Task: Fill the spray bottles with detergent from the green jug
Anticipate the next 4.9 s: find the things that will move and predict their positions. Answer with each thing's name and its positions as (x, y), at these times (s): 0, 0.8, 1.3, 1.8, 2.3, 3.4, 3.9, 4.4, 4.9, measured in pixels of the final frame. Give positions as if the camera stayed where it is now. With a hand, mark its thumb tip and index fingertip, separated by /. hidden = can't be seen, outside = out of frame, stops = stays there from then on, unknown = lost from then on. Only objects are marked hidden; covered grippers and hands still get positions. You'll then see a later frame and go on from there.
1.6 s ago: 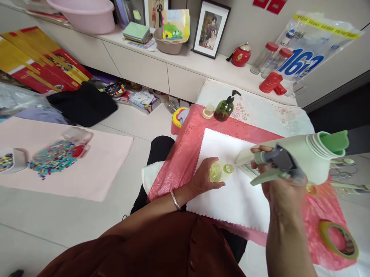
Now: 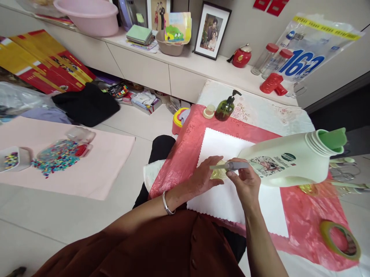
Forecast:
right hand: (227, 171)/(230, 163) (231, 172)/(230, 160) (227, 172)/(231, 163) (226, 171)/(229, 161) (224, 169)/(227, 159) (229, 171)/(227, 161) (226, 170)/(227, 161) (226, 169)/(225, 160) (225, 169)/(223, 160)

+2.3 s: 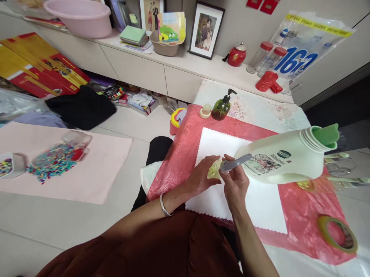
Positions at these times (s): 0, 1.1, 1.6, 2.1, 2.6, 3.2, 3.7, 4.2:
grey trigger spray head: (235, 163) (234, 163) (234, 163) (233, 162) (233, 163) (232, 162) (231, 165) (240, 176)
small clear yellow spray bottle: (216, 169) (216, 170) (215, 170) (215, 170) (214, 170) (213, 170) (213, 170) (217, 180)
left hand: (225, 182)/(222, 158) (224, 181)/(222, 158) (225, 181)/(222, 158) (223, 181)/(222, 157) (222, 180)/(221, 157) (223, 179)/(221, 158) (224, 178)/(221, 161) (223, 189)/(221, 168)
right hand: (221, 169)/(224, 159) (227, 171)/(224, 161) (224, 170)/(225, 160) (223, 169)/(222, 160) (222, 169)/(220, 160) (219, 168)/(221, 158) (217, 169)/(217, 161) (226, 181)/(227, 169)

